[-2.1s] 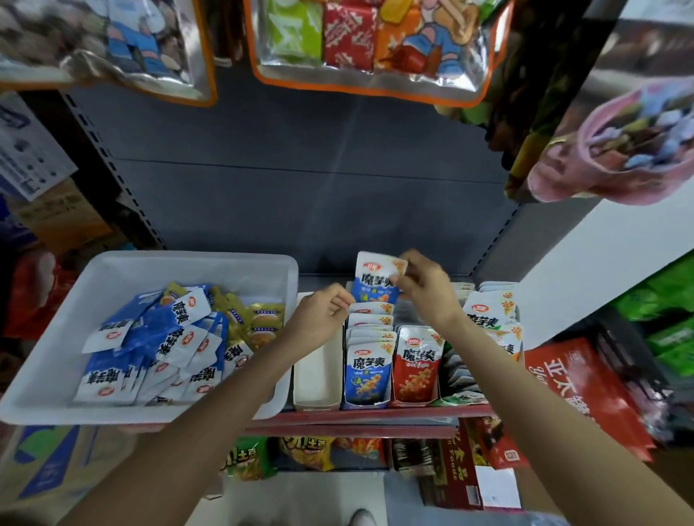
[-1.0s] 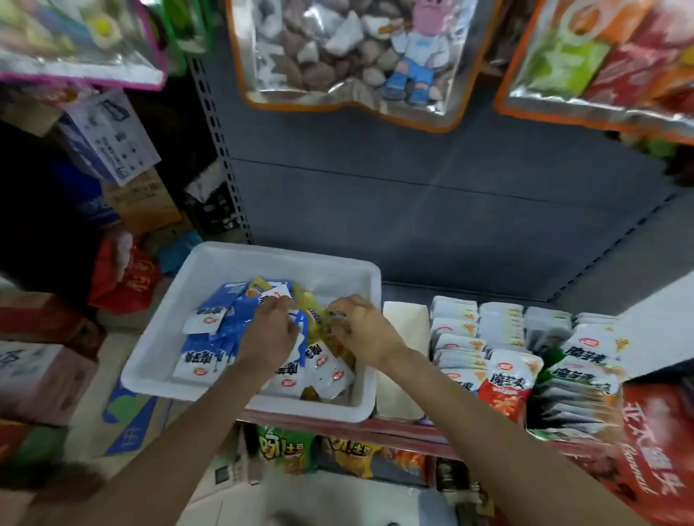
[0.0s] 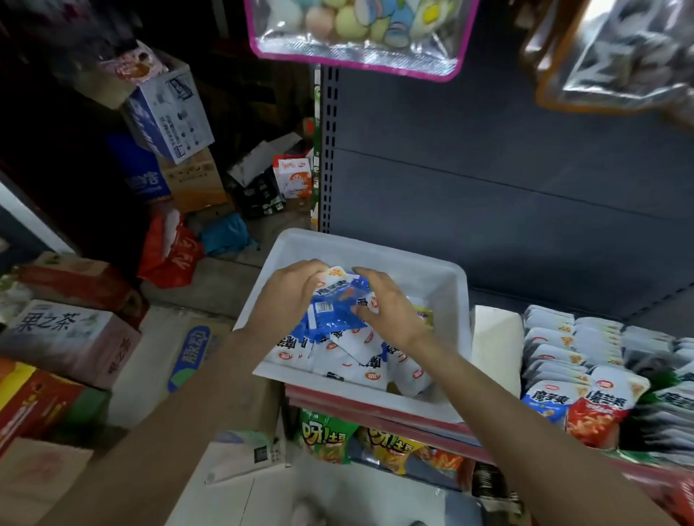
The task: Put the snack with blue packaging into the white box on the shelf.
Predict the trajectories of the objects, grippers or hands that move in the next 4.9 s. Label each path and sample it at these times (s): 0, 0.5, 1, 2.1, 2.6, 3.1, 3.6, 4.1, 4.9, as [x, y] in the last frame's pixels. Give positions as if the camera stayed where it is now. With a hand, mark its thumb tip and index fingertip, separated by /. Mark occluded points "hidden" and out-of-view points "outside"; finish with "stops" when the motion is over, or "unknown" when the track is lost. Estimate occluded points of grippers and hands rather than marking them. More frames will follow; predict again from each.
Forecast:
blue and white snack packet: [338, 291] [503, 299] [598, 299] [531, 318] hidden hidden hidden hidden hidden
blue and white snack packet: hidden [370, 311] [370, 311] [370, 311] [370, 311] [366, 315] [478, 297] [621, 292] [553, 321]
left hand: [318, 267]/[325, 271] [483, 293]/[494, 280] [528, 338]/[533, 323] [526, 348]/[532, 336] [358, 328]/[358, 295] [333, 316]/[349, 300] [438, 300]/[448, 301] [527, 336]/[531, 313] [526, 335]/[534, 329]
right hand: [356, 301]/[354, 272] [518, 304]/[521, 296] [628, 310]/[629, 298] [580, 332]/[566, 338] [409, 329]/[402, 300] [380, 326]/[380, 300] [499, 290]/[494, 286] [653, 289]/[647, 284] [583, 324]/[574, 334]

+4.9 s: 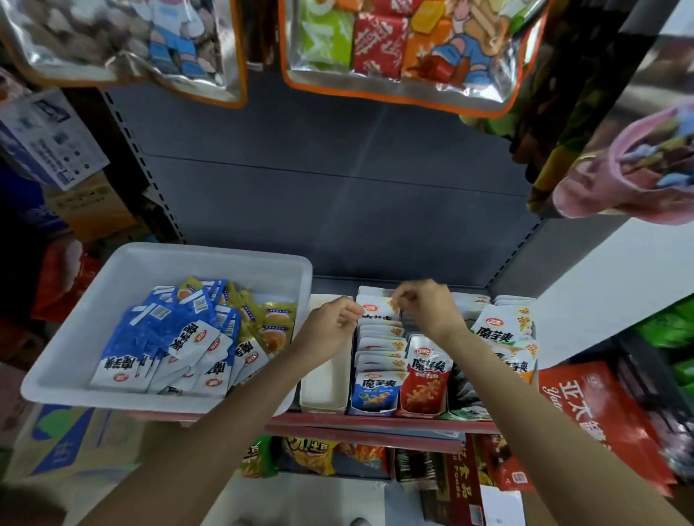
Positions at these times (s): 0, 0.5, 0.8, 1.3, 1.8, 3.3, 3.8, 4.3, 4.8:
blue and white snack packet: hidden hidden hidden [189, 335] [212, 315] [370, 296] hidden hidden hidden
blue and white snack packet: hidden hidden hidden hidden hidden [198, 343] [198, 343] [192, 347] [239, 295]
left hand: [349, 316]/[361, 309] [273, 309]/[279, 310] [192, 339]/[184, 306] [186, 357]/[180, 316] [201, 312]/[210, 308] [341, 321]/[350, 314] [182, 340]/[188, 316] [165, 369]/[183, 321] [233, 295]/[207, 311]
right hand: [402, 297]/[392, 307] [305, 306]/[298, 299] [217, 335]/[219, 301] [206, 335]/[202, 323] [218, 313]/[222, 305] [388, 295]/[379, 296] [231, 343]/[218, 314] [219, 339]/[214, 334] [252, 284]/[259, 282]

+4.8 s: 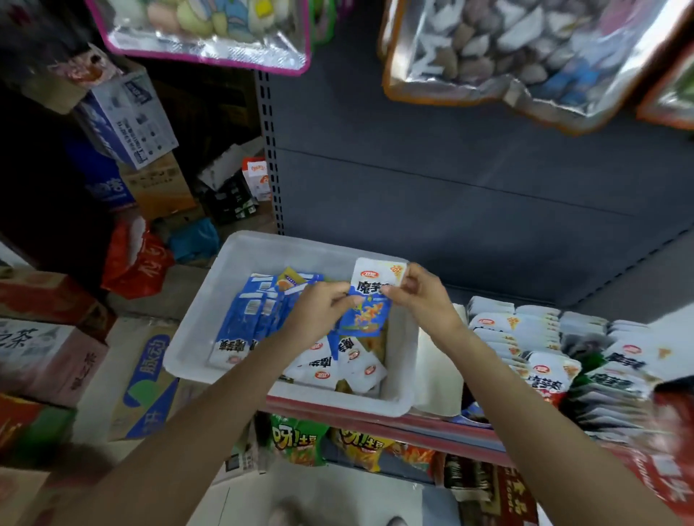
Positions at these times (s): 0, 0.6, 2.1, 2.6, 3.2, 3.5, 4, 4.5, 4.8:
blue and white snack packet: [370, 296] [558, 265] [489, 314] [489, 314] [489, 314] hidden hidden hidden hidden
blue and white snack packet: hidden hidden hidden [273, 329] [372, 277] [465, 275] [497, 316] [494, 320] [491, 322]
left hand: [359, 295]/[341, 309] [468, 319]/[472, 305] [288, 325]/[287, 308] [253, 319]/[252, 308] [338, 283]/[328, 269] [437, 273]/[429, 252] [486, 287]/[488, 286] [434, 296]/[433, 282] [309, 319]/[309, 304]
right hand: [382, 286]/[390, 285] [574, 266]/[595, 267] [325, 332]/[320, 300] [293, 347]/[296, 308] [403, 293]/[401, 297] [498, 305]/[500, 305] [514, 308]/[514, 305] [451, 312]/[442, 295] [348, 327]/[340, 305]

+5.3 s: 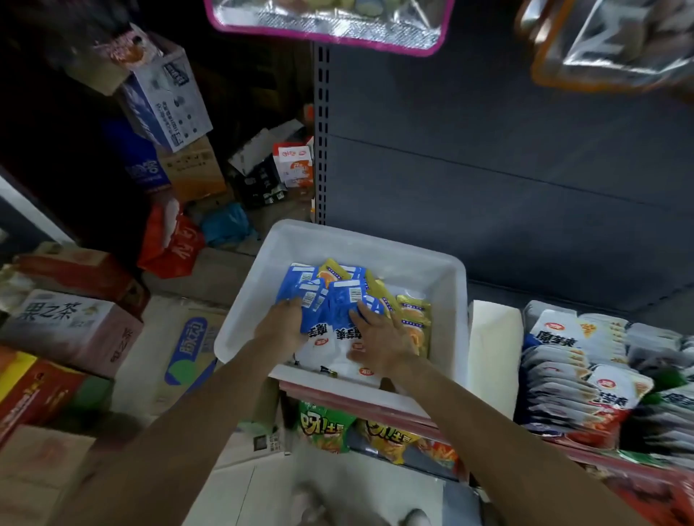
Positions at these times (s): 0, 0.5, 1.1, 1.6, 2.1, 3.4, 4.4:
blue and white snack packet: [316, 323] [373, 300] [570, 291] [600, 335] hidden [562, 333] hidden
blue and white snack packet: hidden hidden hidden hidden hidden [365, 294] [559, 318]
left hand: [308, 334]/[301, 298] [345, 286]/[363, 276] [525, 279]/[518, 275] [562, 311]/[568, 298] [492, 309]/[498, 293] [344, 285]/[349, 275] [553, 291]/[562, 290]
right hand: [349, 346]/[351, 301] [390, 305]/[392, 270] [574, 322]/[574, 323] [599, 327]/[594, 310] [530, 325]/[527, 303] [382, 300]/[384, 254] [588, 341]/[598, 312]

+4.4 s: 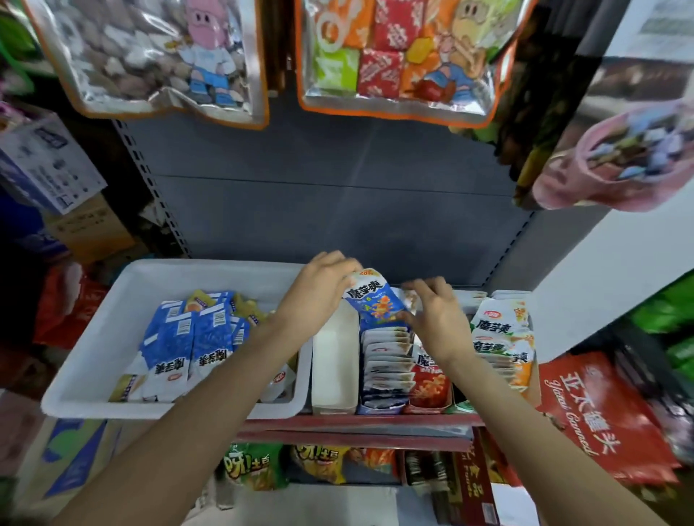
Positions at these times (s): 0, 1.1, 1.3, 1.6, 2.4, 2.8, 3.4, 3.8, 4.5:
blue and white snack packet: [374, 298] [382, 316] [382, 316] [382, 316] [382, 316] hidden hidden hidden hidden
blue and white snack packet: hidden hidden hidden [187, 348] [261, 282] [361, 281] [380, 319] stops
left hand: [345, 275]/[354, 273] [208, 342]/[204, 331] [187, 362]/[173, 341] [182, 371]/[173, 343] [232, 281]/[211, 255] [340, 275]/[334, 266] [369, 301]/[373, 288] [281, 314]/[280, 305] [190, 382]/[183, 347]
right hand: [399, 313]/[405, 286] [250, 337]/[244, 309] [213, 358]/[214, 317] [214, 376]/[208, 335] [292, 295]/[283, 295] [387, 300]/[385, 287] [397, 315]/[396, 305] [298, 318]/[301, 310] [216, 369]/[214, 326]

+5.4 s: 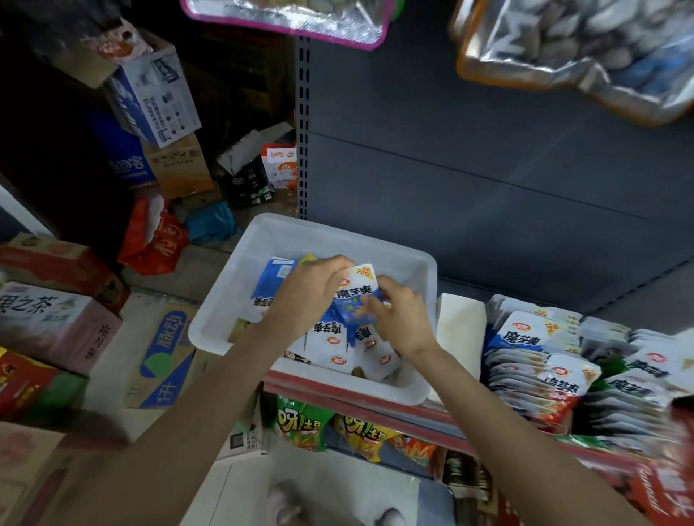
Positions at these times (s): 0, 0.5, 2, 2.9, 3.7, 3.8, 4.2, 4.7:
blue and white snack packet: [354, 295] [529, 301] [521, 332] [521, 332] [521, 332] [521, 332] [514, 344] hidden
blue and white snack packet: hidden [360, 324] [325, 315] [419, 281] [532, 316] [533, 315] [514, 311] [514, 311]
left hand: [344, 263]/[349, 264] [505, 294]/[498, 293] [304, 335]/[312, 297] [399, 283]/[396, 285] [534, 313]/[537, 311] [535, 313]/[540, 311] [522, 323]/[526, 322] [464, 304]/[469, 294]
right hand: [365, 295]/[365, 290] [543, 303]/[542, 299] [329, 360]/[331, 303] [437, 268]/[444, 251] [556, 326]/[560, 324] [557, 326]/[562, 325] [541, 341]/[540, 335] [493, 317]/[488, 303]

